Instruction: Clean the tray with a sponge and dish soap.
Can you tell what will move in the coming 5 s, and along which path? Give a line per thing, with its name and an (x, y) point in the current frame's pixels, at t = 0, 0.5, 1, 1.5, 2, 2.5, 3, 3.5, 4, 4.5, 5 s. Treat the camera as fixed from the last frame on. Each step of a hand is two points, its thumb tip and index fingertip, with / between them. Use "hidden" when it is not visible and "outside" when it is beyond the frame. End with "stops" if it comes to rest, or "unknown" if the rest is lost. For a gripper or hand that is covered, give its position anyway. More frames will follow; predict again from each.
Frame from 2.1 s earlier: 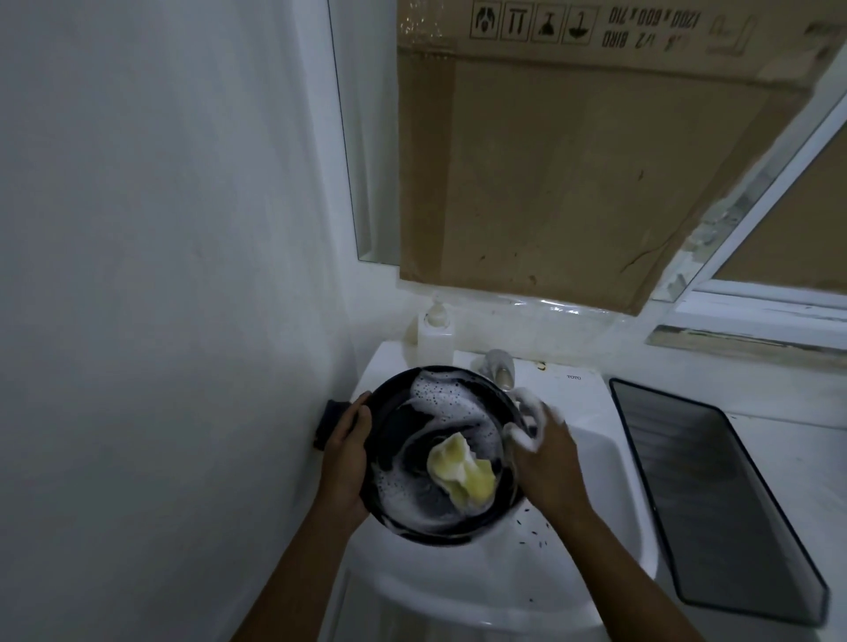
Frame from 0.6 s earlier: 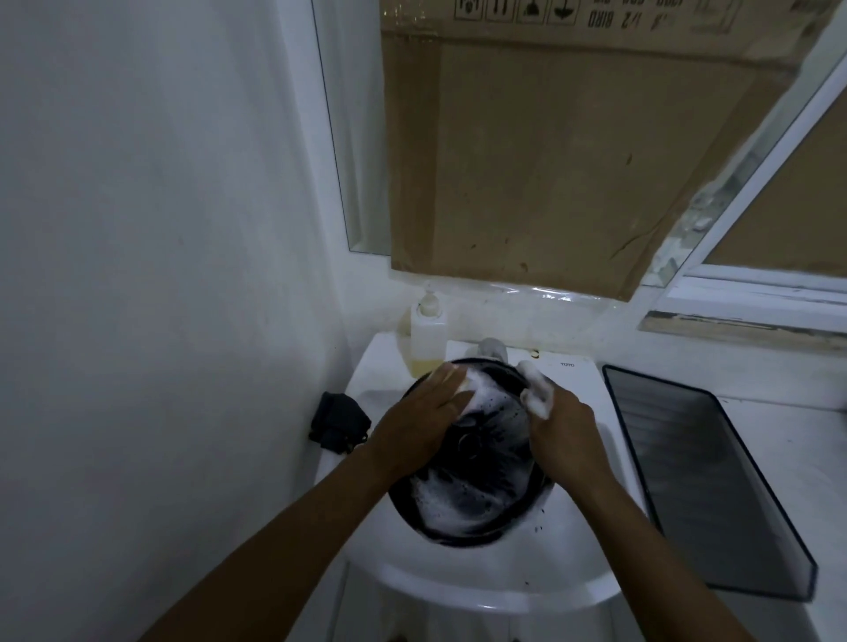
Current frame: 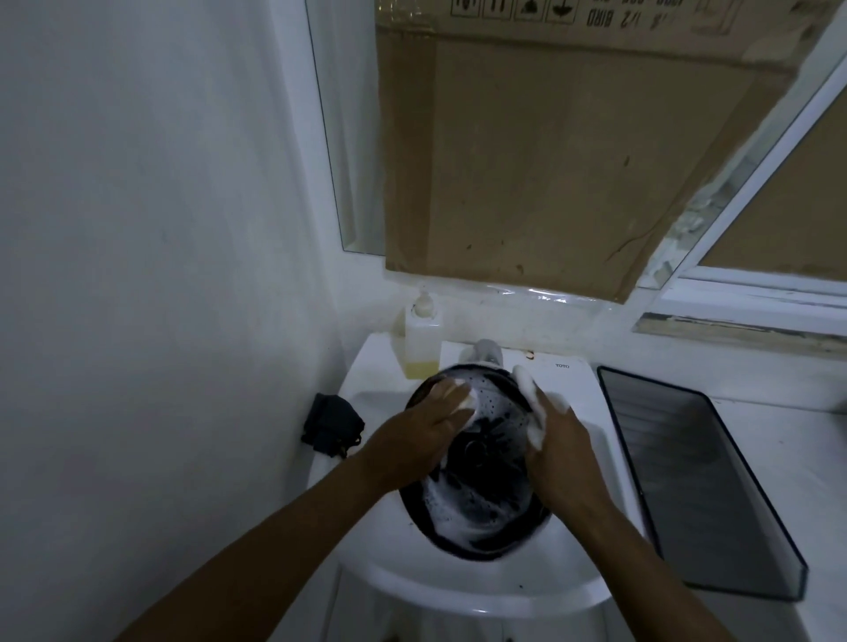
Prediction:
round black tray: (476, 462) (481, 450) (486, 438) (470, 436) (472, 434) (468, 437) (472, 427) (455, 451) (450, 449) (464, 426) (471, 472)
yellow sponge: (457, 404) (453, 395) (473, 486) (475, 427) (435, 401) (439, 412) (409, 402) (391, 393) (401, 416) (391, 385) (399, 431)
left hand: (447, 431)/(463, 405) (440, 418)/(456, 389) (471, 480)/(482, 453) (474, 437)/(488, 412) (430, 405)/(440, 382) (430, 421)/(442, 405) (405, 405)/(411, 384) (412, 351)/(408, 367) (426, 498)/(443, 431) (402, 426)/(423, 395) (436, 515)/(435, 438)
right hand: (532, 433)/(522, 369) (549, 424)/(538, 363) (552, 422)/(547, 372) (541, 417)/(540, 373) (544, 415)/(549, 373) (541, 413)/(541, 373) (544, 409)/(548, 364) (514, 459)/(491, 429) (515, 449)/(490, 437) (517, 456)/(519, 392) (513, 442)/(526, 423)

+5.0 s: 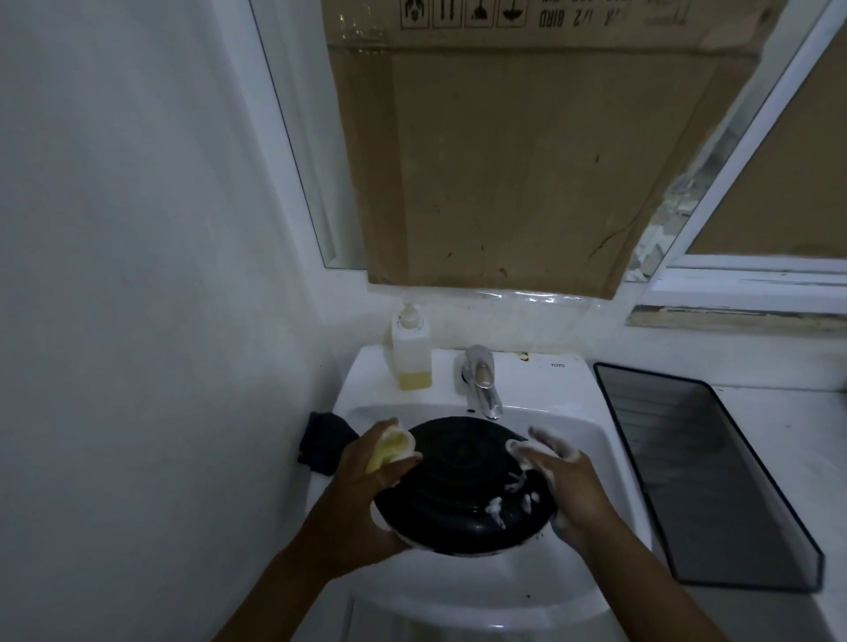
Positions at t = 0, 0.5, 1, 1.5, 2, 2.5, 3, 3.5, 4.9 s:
round black tray: (464, 484) (472, 481) (468, 478) (468, 487) (462, 490) (483, 437) (476, 461) (470, 450) (459, 432)
yellow sponge: (390, 447) (374, 425) (401, 411) (455, 403) (457, 388) (392, 398) (421, 375) (392, 395) (452, 404)
left hand: (431, 533)/(425, 453) (423, 452)/(405, 417) (414, 432)/(421, 409) (458, 411)/(456, 372) (455, 389)/(453, 361) (393, 397)/(378, 375) (432, 377)/(433, 348) (394, 398)/(380, 367) (450, 421)/(463, 398)
right hand: (506, 451)/(520, 429) (516, 445)/(527, 402) (516, 420)/(526, 398) (518, 408)/(504, 396) (528, 408)/(511, 399) (567, 411)/(560, 395) (504, 360)/(502, 362) (554, 394)/(529, 415) (547, 378)/(523, 406)

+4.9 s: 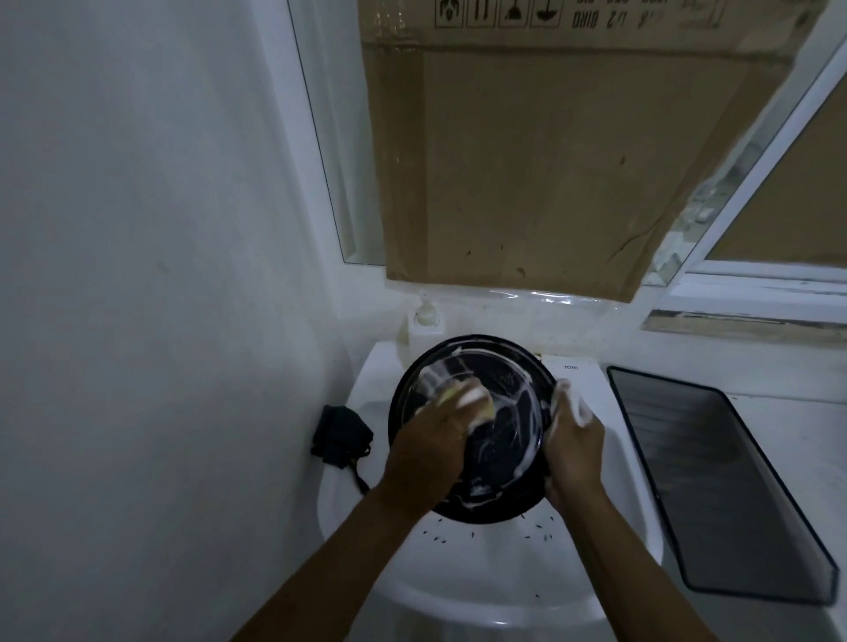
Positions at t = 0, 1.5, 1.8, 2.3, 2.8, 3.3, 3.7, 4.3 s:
round black tray: (474, 429) (481, 451) (480, 446) (481, 461) (475, 454) (471, 458) (449, 417) (459, 421)
yellow sponge: (467, 401) (516, 421) (522, 401) (531, 395) (464, 384) (482, 402) (537, 432) (535, 385)
left hand: (466, 418)/(479, 395) (437, 395)/(428, 375) (449, 396)/(436, 375) (455, 398)/(441, 372) (433, 382)/(438, 366) (415, 385)/(426, 372) (368, 368)/(382, 357) (425, 334)/(439, 350)
right hand: (565, 378)/(538, 405) (564, 386)/(533, 401) (492, 390)/(520, 363) (522, 392)/(534, 369) (454, 399)/(454, 368) (486, 411)/(482, 378) (534, 413)/(531, 403) (521, 370)/(521, 345)

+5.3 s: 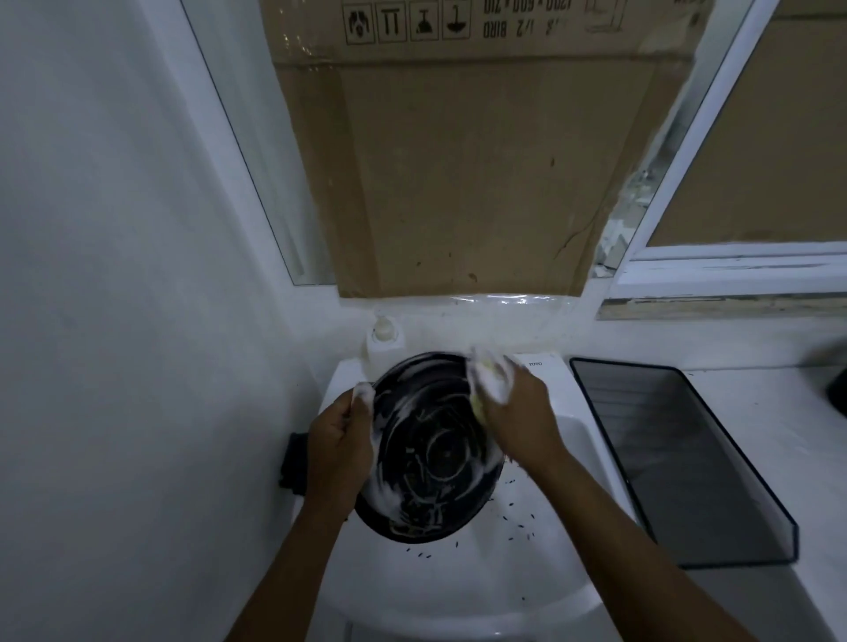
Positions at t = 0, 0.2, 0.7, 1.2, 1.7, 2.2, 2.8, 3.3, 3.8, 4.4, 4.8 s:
round black tray: (429, 447) (416, 429) (434, 478) (423, 440) (420, 461) (422, 407) (413, 416) (415, 424) (426, 435) (437, 432) (453, 472)
yellow sponge: (487, 385) (506, 423) (428, 391) (502, 401) (448, 391) (514, 377) (463, 422) (459, 427) (465, 433) (531, 404) (542, 432)
left hand: (365, 386)/(390, 401) (332, 386)/(361, 387) (389, 375)/(413, 397) (348, 383)/(390, 385) (373, 382)/(391, 414) (340, 385)/(358, 413) (325, 367)/(366, 381) (328, 374)/(361, 383) (345, 387)/(384, 397) (356, 407)/(386, 406) (403, 479)/(395, 436)
right hand: (470, 374)/(474, 355) (500, 396)/(493, 393) (431, 408)/(409, 372) (491, 379)/(495, 364) (439, 394)/(437, 359) (500, 355)/(499, 343) (458, 448)/(450, 401) (458, 457)/(442, 414) (454, 455)/(440, 413) (521, 379)/(514, 369) (530, 414)/(519, 405)

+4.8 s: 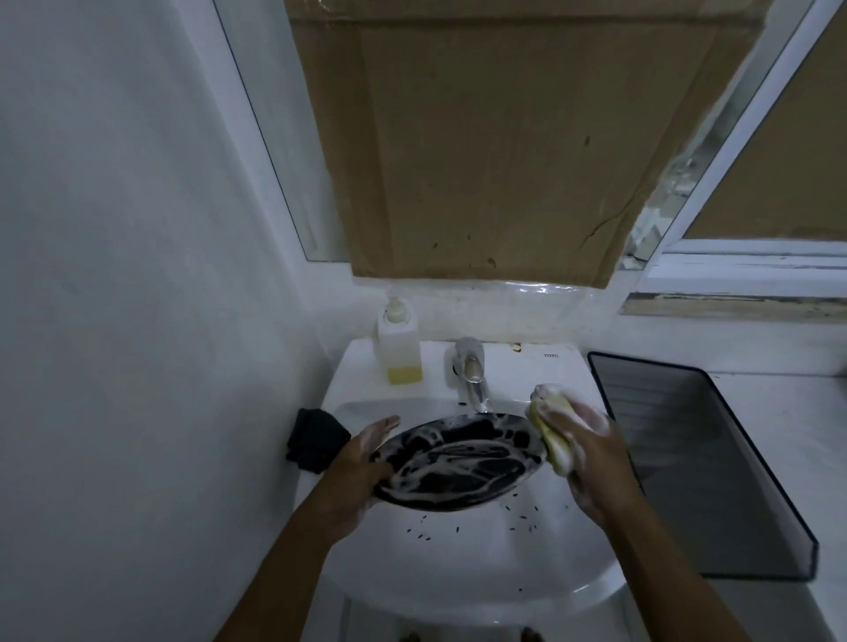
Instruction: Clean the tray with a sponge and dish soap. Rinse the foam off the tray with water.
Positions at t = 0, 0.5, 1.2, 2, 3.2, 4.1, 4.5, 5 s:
round black tray: (457, 462) (465, 501) (481, 493) (469, 487) (469, 486) (463, 487) (477, 487) (482, 481)
yellow sponge: (552, 429) (535, 472) (541, 364) (533, 371) stops
left hand: (406, 464)/(401, 420) (411, 469)/(412, 452) (428, 451)/(424, 434) (414, 448)/(415, 435) (413, 473)/(405, 443) (410, 472)/(403, 443) (419, 472)/(413, 444) (423, 466)/(419, 438)
right hand: (541, 409)/(530, 399) (518, 475)/(515, 471) (535, 375)/(536, 358) (520, 452)/(520, 425) (473, 363)/(471, 370) (471, 439)/(468, 450) (452, 456)/(451, 438) (452, 457)/(462, 440)

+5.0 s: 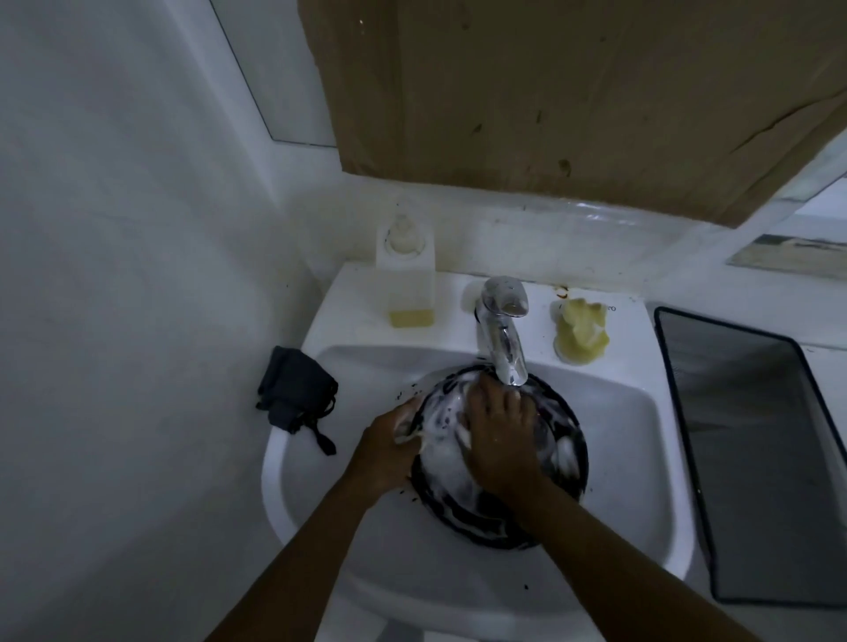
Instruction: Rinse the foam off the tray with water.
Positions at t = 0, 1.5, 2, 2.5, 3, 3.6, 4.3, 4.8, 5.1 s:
round black tray: (495, 457) (458, 458) (462, 452) (485, 456) (471, 445) (464, 433) (451, 430) (458, 465) (475, 463)
left hand: (425, 431)/(423, 394) (392, 442)/(395, 409) (403, 434)/(399, 399) (415, 449)/(410, 425) (411, 430)/(406, 410) (399, 439)/(374, 412) (387, 420)/(372, 389) (385, 441)/(371, 419) (410, 424)/(413, 431)
right hand: (461, 423)/(475, 399) (418, 501)/(398, 462) (532, 440)/(533, 423) (556, 411)/(551, 409) (545, 444)/(544, 428) (522, 452)/(539, 449) (501, 455)/(507, 428) (530, 445)/(521, 453) (537, 440)/(529, 409)

